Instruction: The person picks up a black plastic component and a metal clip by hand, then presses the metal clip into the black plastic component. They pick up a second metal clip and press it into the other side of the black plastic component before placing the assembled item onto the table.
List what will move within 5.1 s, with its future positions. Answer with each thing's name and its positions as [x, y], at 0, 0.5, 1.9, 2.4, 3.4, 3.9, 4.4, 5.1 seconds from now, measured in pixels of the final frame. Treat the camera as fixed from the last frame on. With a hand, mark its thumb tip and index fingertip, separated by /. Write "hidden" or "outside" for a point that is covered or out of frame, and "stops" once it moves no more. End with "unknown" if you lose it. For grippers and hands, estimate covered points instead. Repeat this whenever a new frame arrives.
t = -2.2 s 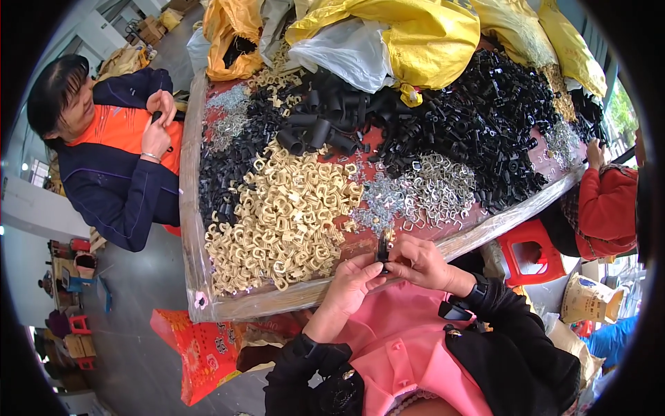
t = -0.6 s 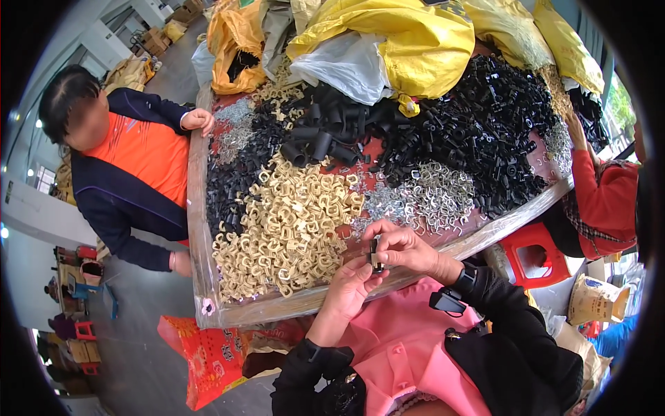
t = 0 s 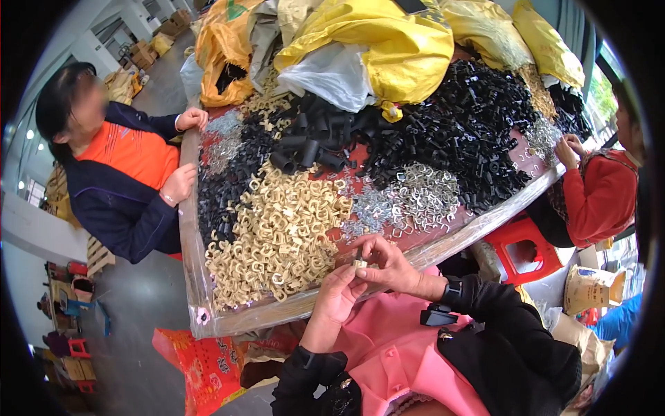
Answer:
black plastic component: [359, 257] [366, 251] [375, 257] [364, 249] [350, 251] [372, 265] [369, 261] [380, 265]
beige plastic clip: [361, 264] [366, 257] hidden hidden [348, 259] hidden hidden hidden
black plastic cover piece: hidden hidden [374, 252] [364, 246] [352, 247] hidden hidden hidden
black plastic tube: hidden hidden hidden hidden [415, 169] [385, 261] [381, 261] [397, 265]
left hand: [348, 270]/[357, 262] [360, 260]/[366, 252] [366, 263]/[373, 255] [360, 257]/[367, 253] [341, 256]/[346, 245] [374, 265]/[374, 254] [373, 258]/[374, 252] [390, 274]/[384, 247]
right hand: [360, 271]/[363, 261] [461, 203]/[465, 199] [375, 273]/[374, 255] [371, 235]/[370, 220] [404, 166]/[391, 166] [383, 259]/[377, 249] [375, 251]/[373, 245] [408, 281]/[371, 259]

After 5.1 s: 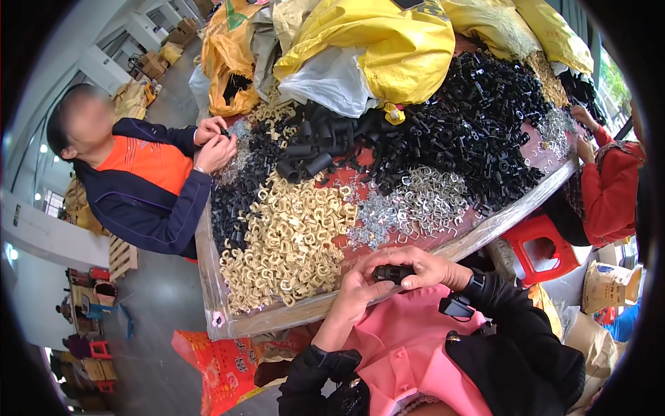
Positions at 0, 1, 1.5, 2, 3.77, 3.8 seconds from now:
black plastic tube: [398, 274] [418, 277] [467, 274] hidden hidden hidden
left hand: [391, 282]/[387, 254] [404, 282]/[399, 255] [366, 223]/[356, 207] [430, 175]/[423, 150] [362, 260]/[366, 250] [362, 260]/[366, 251]
right hand: [405, 291]/[371, 267] [427, 286]/[411, 275] [460, 288]/[451, 268] [441, 167]/[442, 155] [408, 228]/[412, 226] [408, 228]/[412, 226]

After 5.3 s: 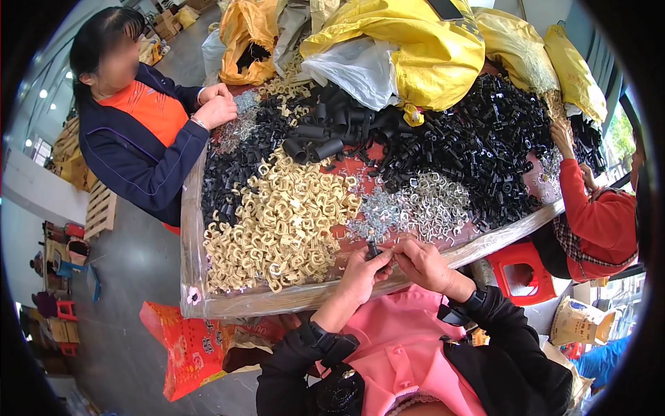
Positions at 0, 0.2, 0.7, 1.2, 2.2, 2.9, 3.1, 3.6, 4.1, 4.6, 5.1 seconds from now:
black plastic component: [374, 253] [381, 252] [387, 261] [391, 264] [385, 254] [405, 216] [404, 219] [401, 231] [394, 233] [399, 253] [394, 251]
silver metal clip: [394, 250] [392, 249] [394, 254] [391, 252] [385, 249] [406, 214] [405, 215] [401, 227] [395, 230] hidden hidden
silver metal clip: hidden hidden hidden hidden hidden [426, 214] [427, 217] [415, 236] [406, 236] [402, 250] hidden
left hand: [387, 250]/[389, 253] [382, 249]/[390, 245] [377, 261]/[386, 254] [384, 267]/[393, 261] [375, 258]/[384, 254] [396, 222]/[402, 220] [396, 225]/[402, 222] [393, 236]/[402, 228] [387, 241]/[395, 231] [392, 256]/[402, 248] [386, 256]/[397, 249]
right hand: [399, 258]/[400, 251] [399, 258]/[399, 251] [396, 270]/[395, 263] [398, 274]/[396, 267] [432, 217]/[436, 214] [429, 216]/[432, 211] [428, 218]/[431, 219] [420, 233]/[418, 231] [411, 248]/[411, 240] [410, 279]/[405, 263] [410, 273]/[407, 255]

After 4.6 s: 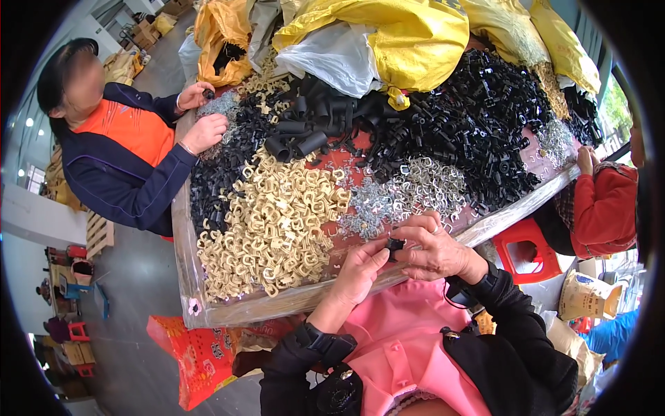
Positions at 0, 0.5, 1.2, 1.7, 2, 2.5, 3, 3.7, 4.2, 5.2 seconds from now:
black plastic component: [394, 246] [389, 245] [385, 247] [380, 245] [372, 245] [383, 251] [383, 252] [367, 246] [374, 244] [380, 262]
beige plastic clip: hidden hidden [396, 252] [390, 247] [387, 246] hidden hidden [382, 247] [388, 242] [383, 262]
left hand: [387, 250]/[396, 241] [380, 251]/[392, 243] [373, 251]/[389, 244] [368, 252]/[378, 243] [362, 251]/[373, 243] [370, 257]/[379, 246] [375, 259]/[384, 251] [363, 255]/[367, 247] [372, 256]/[375, 242] [373, 261]/[382, 254]
right hand: [407, 273]/[400, 257] [406, 268]/[402, 249] [403, 251]/[400, 250] [398, 247]/[399, 249] [398, 242]/[398, 245] [395, 257]/[398, 252] [395, 263]/[397, 257] [388, 247]/[388, 247] [391, 242]/[385, 238] [391, 260]/[384, 254]

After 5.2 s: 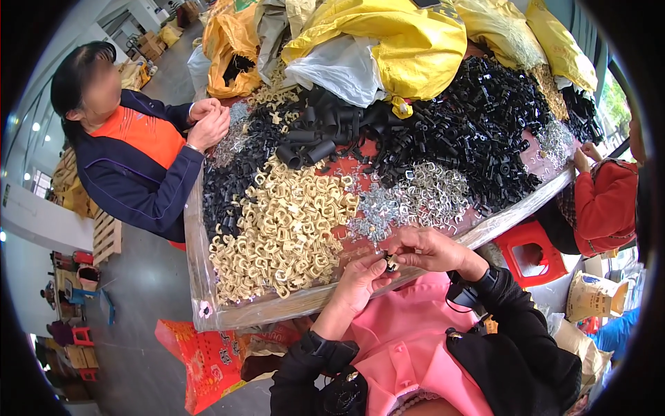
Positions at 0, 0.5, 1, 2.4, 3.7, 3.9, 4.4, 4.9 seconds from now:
black plastic component: [389, 262] [372, 253] [367, 222] [395, 225] [343, 232] [336, 229] [348, 238] [368, 261]
beige plastic clip: [391, 263] [372, 259] [368, 228] hidden [342, 239] [333, 237] [339, 242] [365, 262]
black plastic cover piece: hidden hidden hidden [396, 223] [345, 229] [338, 225] [351, 235] hidden
black plastic tube: hidden hidden hidden hidden [323, 156] [331, 156] [382, 207] [389, 253]
left hand: [382, 261]/[390, 255] [365, 260]/[373, 258] [361, 228]/[368, 227] [389, 229]/[396, 225] [337, 235]/[345, 232] [327, 234]/[332, 225] [334, 245]/[340, 232] [365, 262]/[369, 251]
right hand: [399, 259]/[392, 254] [388, 249]/[385, 239] [400, 175]/[400, 171] [400, 239]/[401, 222] [338, 160]/[329, 148] [342, 164]/[332, 148] [392, 216]/[381, 198] [400, 254]/[389, 242]

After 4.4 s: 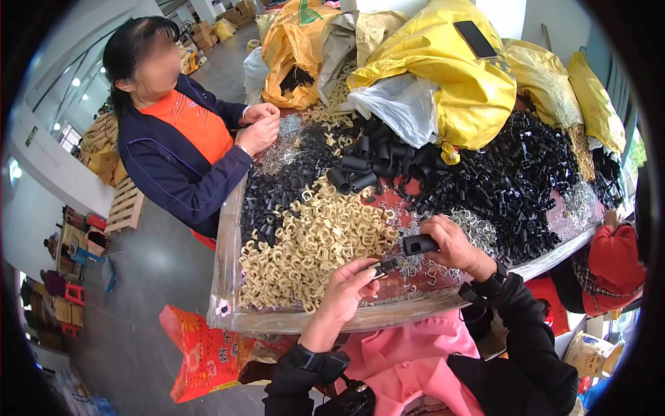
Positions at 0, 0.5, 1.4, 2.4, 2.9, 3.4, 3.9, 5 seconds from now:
black plastic component: [384, 267] [398, 291] [395, 298] hidden hidden hidden hidden hidden
beige plastic clip: [376, 269] [394, 292] [396, 299] hidden hidden hidden hidden hidden
black plastic tube: [420, 244] [418, 287] [415, 294] [418, 306] [421, 298] [437, 303] [480, 313] hidden
left hand: [372, 271]/[378, 261] [395, 292]/[400, 283] [398, 298]/[401, 289] [400, 293]/[404, 286] [412, 303]/[411, 281] [420, 305]/[419, 283] [430, 231]/[428, 219] [388, 257]/[391, 249]
right hand: [427, 254]/[421, 235] [427, 290]/[421, 277] [422, 301]/[415, 286] [418, 336]/[400, 282] [416, 325]/[404, 282] [435, 323]/[428, 297] [474, 323]/[471, 302] [440, 282]/[440, 274]

